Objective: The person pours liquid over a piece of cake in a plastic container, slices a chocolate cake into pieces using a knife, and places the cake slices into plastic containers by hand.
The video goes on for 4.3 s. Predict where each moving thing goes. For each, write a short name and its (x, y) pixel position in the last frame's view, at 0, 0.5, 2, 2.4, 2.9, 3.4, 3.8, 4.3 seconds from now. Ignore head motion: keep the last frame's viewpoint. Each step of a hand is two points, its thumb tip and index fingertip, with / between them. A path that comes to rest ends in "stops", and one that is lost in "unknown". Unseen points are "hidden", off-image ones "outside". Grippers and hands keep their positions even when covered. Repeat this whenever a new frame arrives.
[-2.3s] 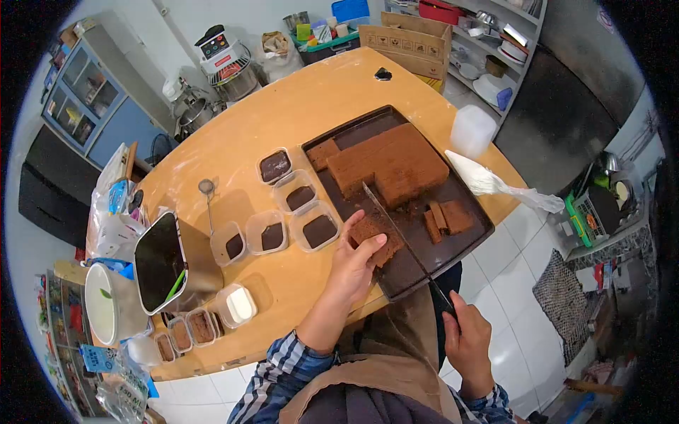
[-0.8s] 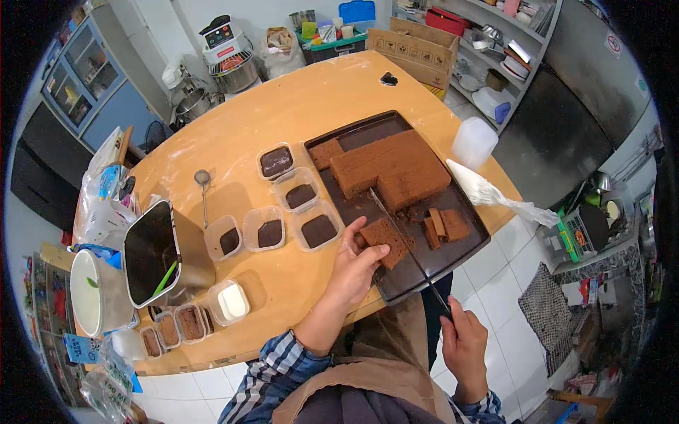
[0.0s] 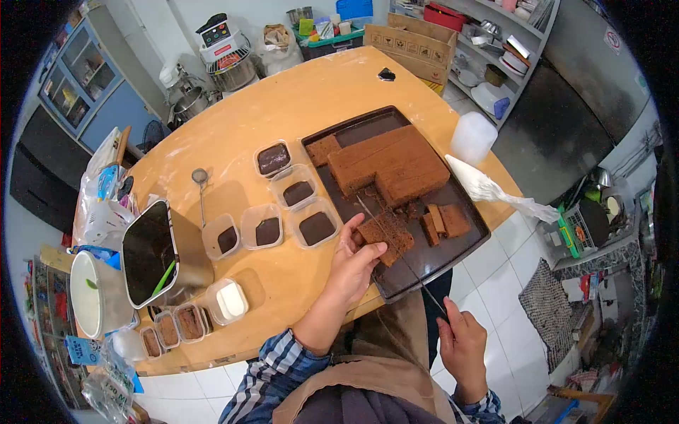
long serrated knife with black handle: (409, 263) (406, 267) (404, 265) (406, 267) (405, 266) (402, 263) (400, 259) (396, 256)
left hand: (382, 245)/(364, 215) (384, 244)/(365, 215) (385, 243)/(365, 216) (383, 242)/(363, 216) (385, 242)/(371, 219) stops

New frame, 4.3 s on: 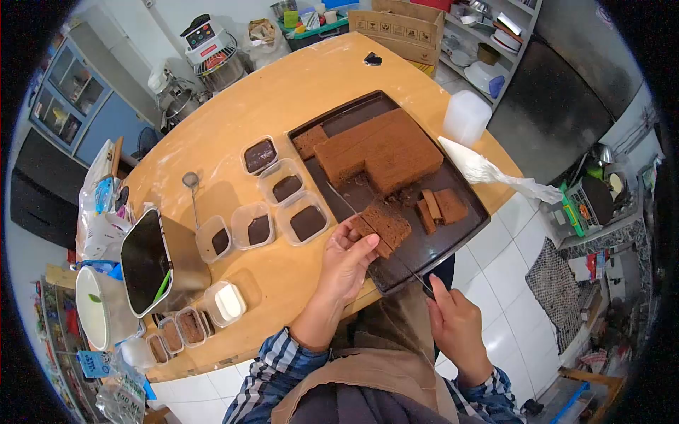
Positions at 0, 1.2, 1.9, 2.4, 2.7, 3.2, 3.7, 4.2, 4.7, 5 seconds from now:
long serrated knife with black handle: (389, 247) (381, 242) (373, 245) (381, 248) (397, 241) (394, 247) stops
small chocolate cake piece: (382, 228) (385, 233) (370, 233) (371, 228) (367, 233) stops
left hand: (375, 235)/(366, 213) (375, 239)/(371, 216) (364, 233)/(360, 212) (362, 233)/(355, 210) stops
right hand: (432, 304)/(433, 278) (420, 297)/(424, 271) (419, 297)/(420, 272) (428, 308)/(430, 280) (440, 305)/(443, 280) (438, 308)/(441, 282) (444, 307)/(442, 283) (438, 310)/(441, 283) stops

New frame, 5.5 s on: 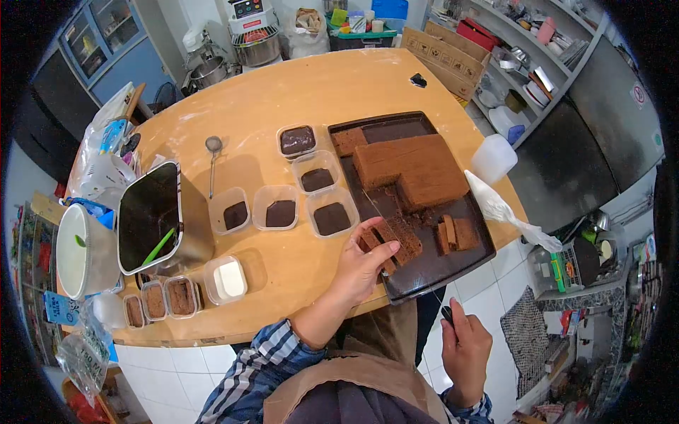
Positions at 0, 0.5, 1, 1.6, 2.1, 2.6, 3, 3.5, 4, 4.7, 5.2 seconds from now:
long serrated knife with black handle: (414, 263) (413, 266) (412, 264) (406, 263) (403, 267) (411, 265) (409, 252) (408, 252) (408, 260) (401, 255) (399, 260)
left hand: (395, 244)/(382, 219) (396, 244)/(382, 218) (398, 246)/(384, 220) (392, 243)/(383, 220) (383, 234)/(386, 218) (393, 243)/(388, 216) (400, 249)/(394, 218) (402, 252)/(397, 221) (400, 249)/(398, 226) stops
right hand: (443, 325)/(453, 301) (447, 324)/(453, 303) (446, 319)/(452, 298) (439, 319)/(446, 294) (440, 320)/(450, 296) (441, 318)/(452, 294) (446, 315)/(453, 294) (444, 315)/(451, 294) (440, 319)/(450, 295) (429, 309)/(439, 288) (429, 311)/(438, 291)

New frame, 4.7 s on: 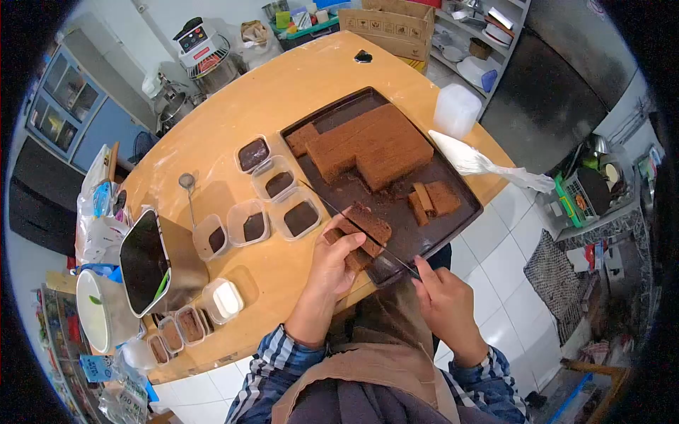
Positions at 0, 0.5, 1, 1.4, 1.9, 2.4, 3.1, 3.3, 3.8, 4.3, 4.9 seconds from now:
left hand: (361, 236)/(360, 209) (359, 234)/(359, 210) (366, 237)/(364, 215) (364, 239)/(354, 211) (359, 240)/(349, 206) (363, 234)/(344, 206) (362, 233)/(341, 204) (360, 232)/(344, 204) stops
right hand: (415, 286)/(419, 262) (417, 287)/(420, 265) (413, 284)/(416, 260) (410, 281)/(413, 257) (416, 292)/(419, 265) (431, 299)/(434, 272) (435, 297)/(436, 272) (436, 296)/(436, 273) (435, 296)/(435, 272) stops

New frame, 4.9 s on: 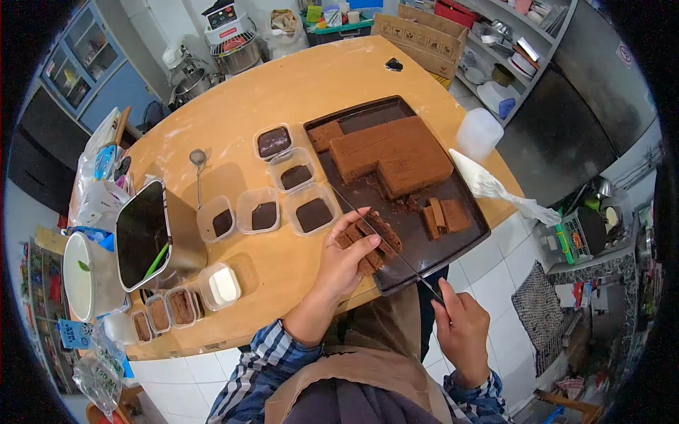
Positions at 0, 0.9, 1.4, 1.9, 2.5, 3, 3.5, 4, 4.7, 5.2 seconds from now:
long serrated knife with black handle: (393, 249) (391, 250) (386, 244) (384, 243) (387, 249) (382, 241) (383, 238) (389, 244) (404, 240) (424, 230)
small chocolate cake piece: (371, 240) (372, 243) (374, 245) (374, 248) (378, 253) (380, 254) (381, 254) (378, 250) (390, 250) (394, 245)
left hand: (376, 237)/(368, 209) (381, 243)/(376, 215) (385, 247)/(380, 216) (386, 248)/(379, 215) (388, 253)/(382, 218) (392, 254)/(381, 216) (387, 252)/(379, 214) (388, 248)/(385, 226) (398, 251)/(390, 223) (400, 246)/(382, 217)
right hand: (434, 307)/(442, 282) (432, 303)/(440, 277) (428, 297)/(435, 271) (424, 295)/(431, 268) (430, 299)/(434, 275) (427, 290)/(429, 265) (421, 285)/(428, 263) (425, 288)/(431, 266) (427, 287)/(435, 267) (443, 289)/(453, 269)

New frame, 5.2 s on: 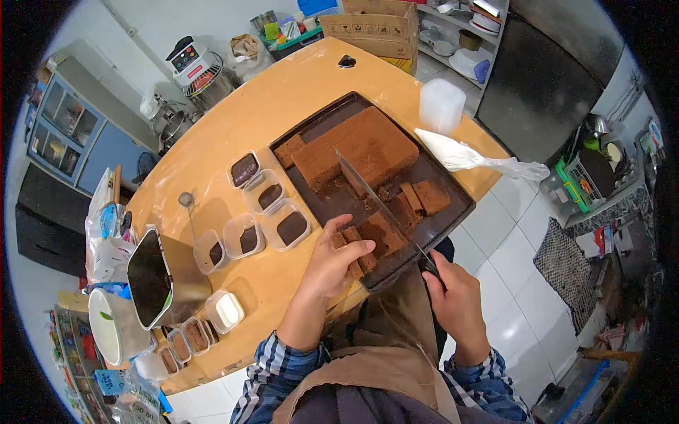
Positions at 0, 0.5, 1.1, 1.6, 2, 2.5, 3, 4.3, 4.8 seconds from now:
long serrated knife with black handle: (394, 219) (385, 241) (384, 241) (414, 227) (422, 223) (421, 210) (427, 208) (433, 207) (423, 174)
small chocolate cake piece: (370, 241) (364, 238) (343, 244) (362, 224) (360, 230) (346, 242) stops
thick chocolate cake block: (316, 165) (316, 165) (316, 165) (316, 165) (316, 165) (316, 165) (317, 160) (305, 149) (352, 218)
left hand: (369, 242)/(352, 216) (353, 242)/(347, 218) (342, 245)/(335, 218) (358, 226)/(342, 212) (355, 207)/(345, 209) (317, 202)/(284, 170) (328, 185)/(307, 144) (315, 161)/(291, 132) (357, 212)/(341, 199)
right hand: (427, 276)/(433, 253) (417, 294)/(424, 268) (418, 296)/(425, 271) (437, 287)/(445, 266) (442, 284)/(449, 264) (436, 281)/(442, 255) (442, 284)/(447, 258) (426, 284)/(432, 257) (373, 260)/(398, 221)

